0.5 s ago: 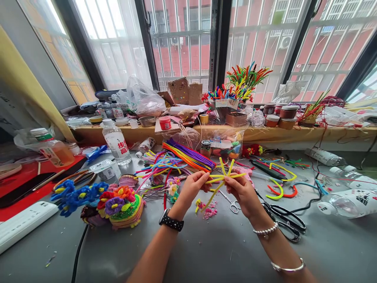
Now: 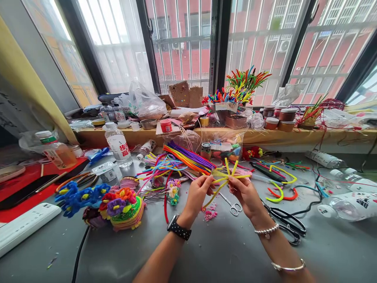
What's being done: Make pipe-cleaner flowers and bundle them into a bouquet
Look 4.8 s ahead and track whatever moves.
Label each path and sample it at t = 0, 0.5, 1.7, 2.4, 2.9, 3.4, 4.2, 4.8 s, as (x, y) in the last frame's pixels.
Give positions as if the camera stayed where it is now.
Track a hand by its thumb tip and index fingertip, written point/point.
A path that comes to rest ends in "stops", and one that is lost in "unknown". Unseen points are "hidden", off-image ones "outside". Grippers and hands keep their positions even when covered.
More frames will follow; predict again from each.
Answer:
yellow pipe-cleaner star: (228, 178) (229, 177) (216, 188) (217, 184) (220, 183) (219, 183) (220, 187) (220, 184)
left hand: (213, 177)/(216, 184) (220, 184)/(218, 188) (218, 186)/(218, 189) (217, 185)/(211, 177) (215, 182)/(220, 183) (219, 185)/(222, 188) (221, 189)/(222, 192) (221, 186)/(218, 190)
right hand: (230, 178)/(231, 178) (231, 177)/(232, 177) (217, 189)/(213, 190) (220, 184)/(219, 187) (226, 179)/(226, 183) (225, 181)/(225, 185) (223, 184)/(223, 188) (223, 182)/(224, 183)

